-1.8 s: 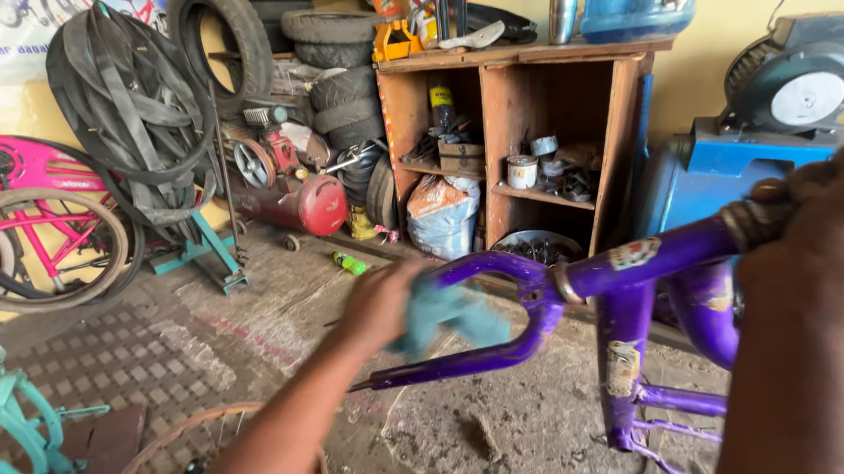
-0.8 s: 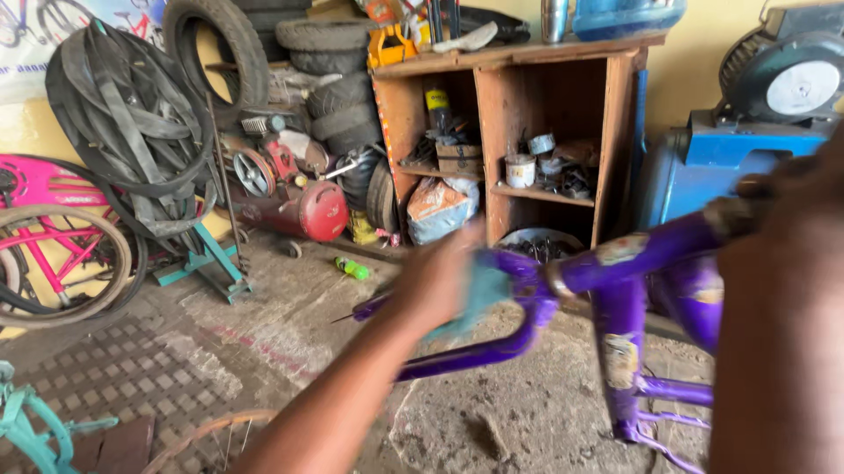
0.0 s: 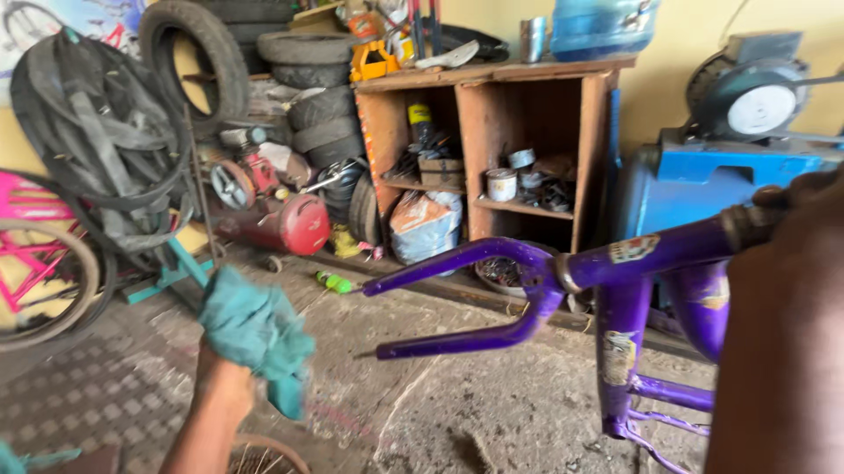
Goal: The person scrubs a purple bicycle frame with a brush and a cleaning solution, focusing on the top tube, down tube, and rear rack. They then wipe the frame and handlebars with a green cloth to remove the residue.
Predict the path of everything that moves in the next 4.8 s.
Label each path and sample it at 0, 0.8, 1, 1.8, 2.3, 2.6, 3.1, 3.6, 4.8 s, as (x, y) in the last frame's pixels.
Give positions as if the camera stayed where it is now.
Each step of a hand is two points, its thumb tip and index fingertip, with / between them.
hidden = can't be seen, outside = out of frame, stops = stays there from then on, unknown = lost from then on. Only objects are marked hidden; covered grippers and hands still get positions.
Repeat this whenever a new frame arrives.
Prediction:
purple bicycle frame with handlebars: (622, 311) (694, 288) (697, 292) (576, 358) (523, 352) (524, 358) (532, 384) (477, 378) (504, 314)
green cloth: (257, 332) (600, 314) (576, 322) (391, 344) (438, 333) (442, 349) (450, 366) (597, 394) (442, 354)
left hand: (323, 325)/(330, 323) (580, 236)/(593, 226) (563, 253)/(587, 248) (350, 281)/(378, 296) (464, 289)/(463, 291) (475, 310)/(451, 297) (456, 309)/(448, 296) (385, 311)/(382, 302) (437, 269)/(426, 274)
right hand: (827, 168)/(808, 190) outside outside (498, 210)/(531, 220) (398, 358)/(403, 344) (414, 370)/(422, 358) (496, 319)/(480, 326) (622, 325)/(615, 340) (446, 364)/(462, 321)

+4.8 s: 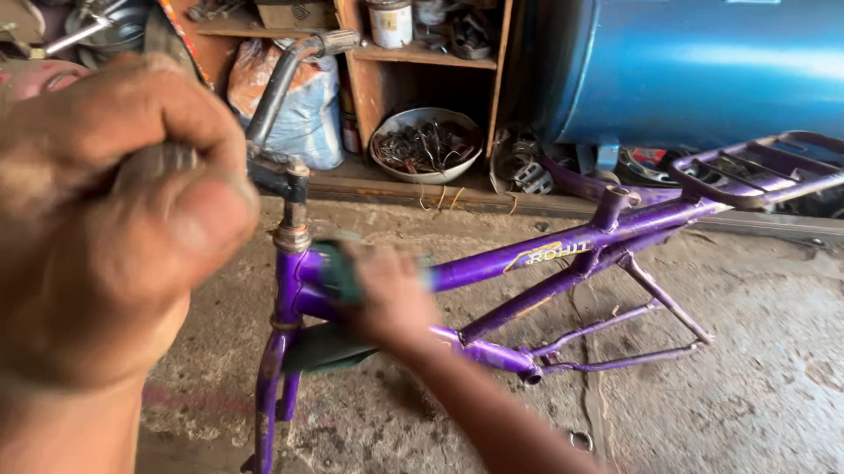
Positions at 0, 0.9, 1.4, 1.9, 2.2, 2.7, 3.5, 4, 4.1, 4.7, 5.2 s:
purple bicycle frame with handlebars: (475, 269) (418, 260) (447, 260) (453, 255) (449, 251) (458, 251) (462, 248) (459, 250) (459, 251) (466, 250) (466, 252)
green cloth: (340, 296) (477, 248) (339, 318) (339, 309) (404, 321) (552, 312) (475, 302) (543, 331) (501, 316) (474, 349) (443, 335)
left hand: (243, 176)/(229, 194) (241, 158)/(184, 158) (300, 175)/(261, 174) (296, 175)/(258, 174) (294, 171)/(255, 174) (298, 179)/(267, 184) (293, 185)/(264, 168) (293, 184)/(267, 170) (291, 188)/(265, 170) (292, 197)/(262, 175) (291, 194)/(258, 179)
right hand: (350, 309)/(362, 238) (479, 260)/(478, 226) (369, 343)/(353, 307) (348, 343)/(357, 311) (455, 362)/(452, 329) (498, 299)/(499, 268) (435, 350)/(439, 314) (481, 364)/(499, 340) (461, 357)/(483, 332) (426, 371)/(479, 333) (375, 349)/(397, 329)

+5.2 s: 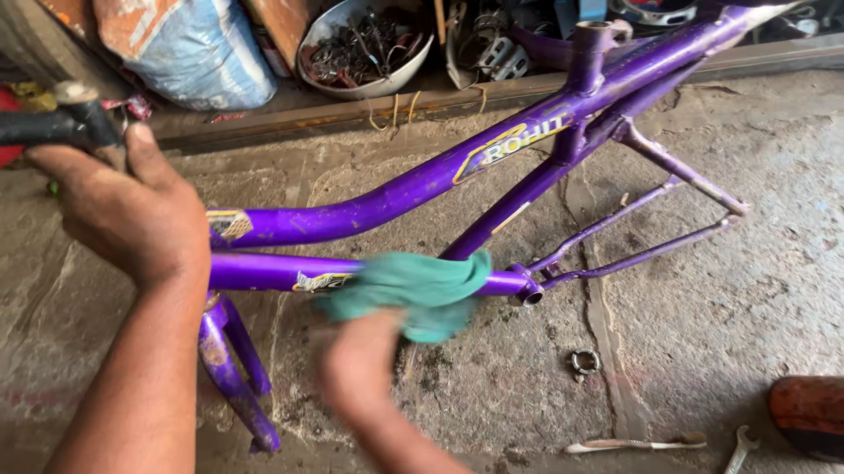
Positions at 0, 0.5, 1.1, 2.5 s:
purple bicycle frame with handlebars: (415, 186) (424, 189) (453, 230) (228, 343)
green cloth: (411, 292) (435, 280) (767, 86) (66, 392)
left hand: (131, 152)/(57, 139) (175, 164)/(117, 158) (155, 208)/(80, 217) outside
right hand: (329, 324)/(351, 296) (421, 329)/(423, 298) (792, 3)/(719, 64) (92, 420)/(60, 333)

